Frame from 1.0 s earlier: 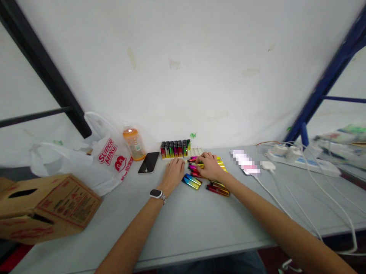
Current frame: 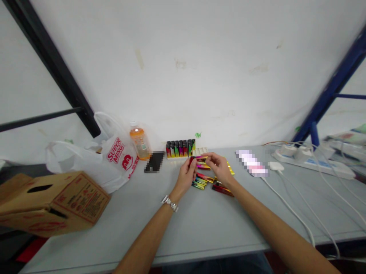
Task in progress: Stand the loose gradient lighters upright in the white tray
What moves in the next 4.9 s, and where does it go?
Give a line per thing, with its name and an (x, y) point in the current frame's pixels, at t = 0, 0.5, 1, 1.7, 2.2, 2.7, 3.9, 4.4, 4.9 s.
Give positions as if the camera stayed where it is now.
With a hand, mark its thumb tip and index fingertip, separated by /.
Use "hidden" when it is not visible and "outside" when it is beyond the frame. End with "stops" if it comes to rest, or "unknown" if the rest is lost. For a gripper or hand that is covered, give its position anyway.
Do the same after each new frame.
red-gold gradient lighter: (190, 161) (191, 166) (190, 166) (200, 153) (193, 146) (193, 146) stops
blue-yellow gradient lighter: (201, 180) (201, 180) (201, 180) (201, 180) (197, 179) (198, 178) (193, 192) (190, 165) (188, 160)
left hand: (197, 160)/(198, 165) (198, 161)/(194, 173) (197, 162)/(196, 173) (193, 171)/(193, 166) (195, 182)/(196, 176) (198, 182)/(194, 178) (193, 169)/(188, 171) (194, 166)/(192, 168) (191, 159)/(189, 160)
right hand: (204, 160)/(200, 158) (203, 163)/(202, 168) (201, 164)/(200, 167) (199, 148)/(202, 146) (193, 143)/(192, 142) (195, 144)/(192, 143) (200, 161)/(198, 161) (200, 160)/(198, 161) (199, 162)/(198, 166)

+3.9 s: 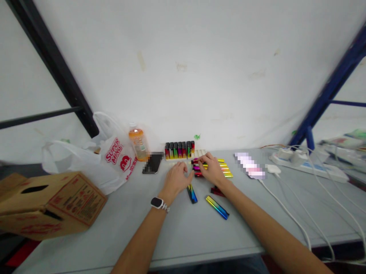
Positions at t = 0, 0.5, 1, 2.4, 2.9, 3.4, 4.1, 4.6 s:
blue-yellow gradient lighter: (192, 193) (189, 167) (187, 161) (188, 167) (194, 168) (194, 147) stops
red-gold gradient lighter: hidden hidden hidden hidden hidden (203, 172) (189, 169) (187, 166)
left hand: (193, 170)/(187, 172) (193, 168)/(191, 170) (191, 161)/(188, 162) (193, 163)/(192, 174) (189, 162)/(194, 164) (200, 178)/(205, 173) (193, 169)/(191, 171) (189, 160)/(190, 163)
right hand: (199, 162)/(197, 162) (199, 162)/(197, 163) (198, 164)/(197, 167) (199, 162)/(199, 168) (196, 164)/(196, 162) (195, 145)/(194, 145) (193, 145)/(191, 146) (195, 147)/(195, 140)

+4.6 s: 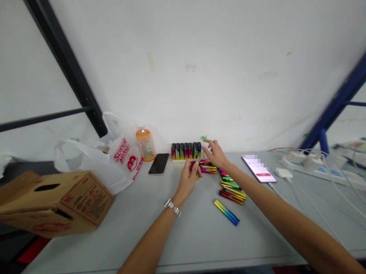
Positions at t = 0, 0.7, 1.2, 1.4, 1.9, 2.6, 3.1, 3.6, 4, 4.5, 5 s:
red-gold gradient lighter: (196, 168) (197, 171) (195, 171) (197, 171) (205, 162) (200, 151) stops
magenta-gold gradient lighter: (209, 171) (209, 171) (209, 171) (209, 171) (209, 171) (202, 179) (194, 167) (194, 165) (194, 168) (192, 169) (198, 169)
left hand: (198, 162)/(198, 164) (203, 168)/(199, 177) (202, 166)/(199, 177) (204, 166)/(200, 176) (201, 168)/(203, 163) (198, 181)/(203, 181) (200, 166)/(195, 167) (200, 164)/(196, 166) (200, 163)/(199, 174) (200, 162)/(198, 174) (198, 161)/(200, 169)
right hand: (202, 148)/(202, 141) (207, 163)/(204, 167) (207, 163)/(205, 169) (206, 164)/(203, 168) (210, 160)/(209, 159) (200, 149)/(198, 148) (201, 147)/(198, 147) (200, 148)/(197, 148) (204, 152)/(203, 145) (210, 160)/(208, 155) (202, 166)/(200, 164)

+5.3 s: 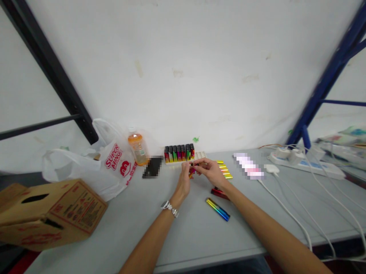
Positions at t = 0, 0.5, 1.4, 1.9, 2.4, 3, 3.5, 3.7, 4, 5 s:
blue-yellow gradient lighter: (218, 209) (218, 209) (218, 209) (218, 209) (206, 190) (205, 188) (205, 188) (205, 188) (205, 188) (192, 175)
magenta-gold gradient lighter: (193, 170) (199, 157) (191, 154) (192, 153) (192, 153) (192, 153) (192, 153) (192, 153) (192, 153) hidden
silver-gold gradient lighter: (201, 168) (201, 168) (187, 173) (184, 168) (181, 168) (187, 172) (187, 171) (188, 170) (191, 167) (195, 147)
left hand: (187, 163)/(193, 165) (195, 182)/(202, 169) (189, 171)/(188, 174) (184, 163)/(184, 166) (182, 161)/(182, 165) (191, 169)/(189, 179) (192, 168)/(191, 176) (193, 169)/(193, 175) unknown
right hand: (194, 167)/(194, 165) (202, 152)/(204, 152) (190, 152)/(188, 150) (192, 175)/(191, 161) (192, 161)/(191, 158) (201, 159)/(196, 165) (198, 161)/(193, 165) (191, 168)/(190, 166) (193, 167)/(194, 166) (195, 146)/(192, 146)

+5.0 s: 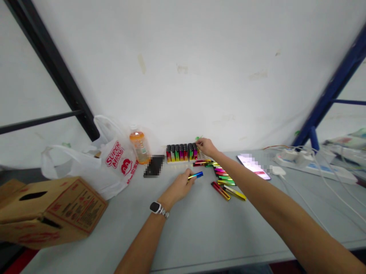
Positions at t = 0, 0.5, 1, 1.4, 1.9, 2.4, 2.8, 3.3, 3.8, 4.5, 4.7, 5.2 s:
blue-yellow gradient lighter: (195, 176) (194, 170) (191, 172) (190, 172) (197, 174) (216, 156) (209, 151) (199, 148) stops
red-gold gradient lighter: (200, 164) (200, 164) (200, 164) (200, 164) (200, 164) (200, 164) (202, 167) (199, 176) (193, 168) stops
left hand: (196, 178)/(195, 180) (201, 172)/(198, 170) (198, 165)/(194, 179) (196, 166)/(192, 180) (195, 165)/(200, 178) (201, 165)/(203, 161) (199, 173)/(203, 168) (195, 179)/(198, 178) (198, 164)/(196, 166) (194, 161)/(198, 175) (191, 159)/(197, 174) (189, 158)/(199, 171)
right hand: (198, 145)/(195, 145) (201, 153)/(198, 142) (213, 158)/(209, 160) (211, 162)/(208, 166) (202, 171)/(200, 168) (218, 155)/(219, 154) (211, 151)/(212, 150) (199, 146)/(197, 146) (204, 151)/(203, 147) (208, 158)/(205, 164) (208, 159)/(206, 166) (201, 163)/(202, 168)

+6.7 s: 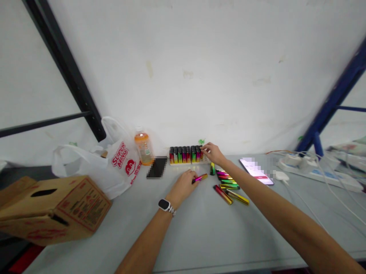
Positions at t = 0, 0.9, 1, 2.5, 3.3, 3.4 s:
magenta-gold gradient lighter: (200, 178) (195, 169) (195, 169) (200, 173) (206, 155) (205, 154)
left hand: (197, 181)/(199, 180) (200, 164)/(198, 167) (201, 165)/(199, 166) (201, 170)/(197, 162) (217, 201)/(221, 196) (216, 198)/(219, 193)
right hand: (202, 151)/(199, 150) (213, 162)/(210, 170) (213, 163)/(210, 171) (201, 172)/(201, 170) (207, 154)/(208, 153) (206, 153)/(206, 152)

